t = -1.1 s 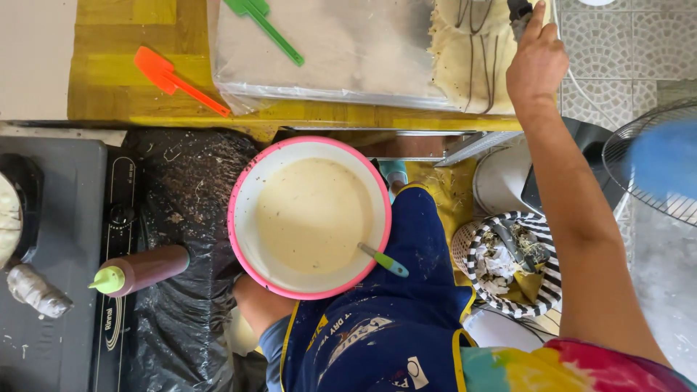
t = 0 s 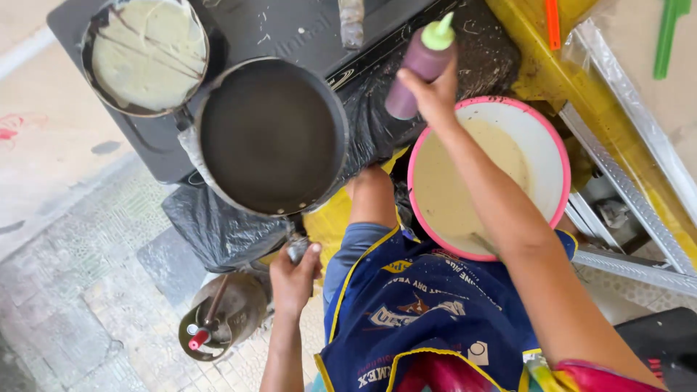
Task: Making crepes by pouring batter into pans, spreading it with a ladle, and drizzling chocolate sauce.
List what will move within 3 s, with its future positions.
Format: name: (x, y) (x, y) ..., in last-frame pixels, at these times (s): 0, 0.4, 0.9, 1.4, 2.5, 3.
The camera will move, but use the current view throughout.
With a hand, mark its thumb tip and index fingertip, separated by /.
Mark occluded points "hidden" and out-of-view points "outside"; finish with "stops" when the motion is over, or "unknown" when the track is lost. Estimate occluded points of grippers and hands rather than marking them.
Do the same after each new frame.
chocolate sauce squeeze bottle with green cap: (421, 68) (534, 217) (577, 257) (429, 93) (406, 78) (406, 78)
black crepe pan: (272, 137) (472, 176) (496, 180) (311, 99) (514, 169) (489, 148)
metal ladle with green handle: (481, 242) (481, 242) (481, 242) (481, 242) (552, 233) (575, 233)
left hand: (317, 245)/(315, 262) (430, 248)/(412, 261) (447, 252)/(427, 262) (316, 228)/(292, 248) (430, 220)/(406, 208) (431, 199)/(409, 207)
right hand: (399, 77)/(435, 40) (505, 227)/(524, 180) (538, 252)/(559, 218) (409, 105)/(445, 66) (580, 252)/(578, 253) (631, 293)/(627, 259)

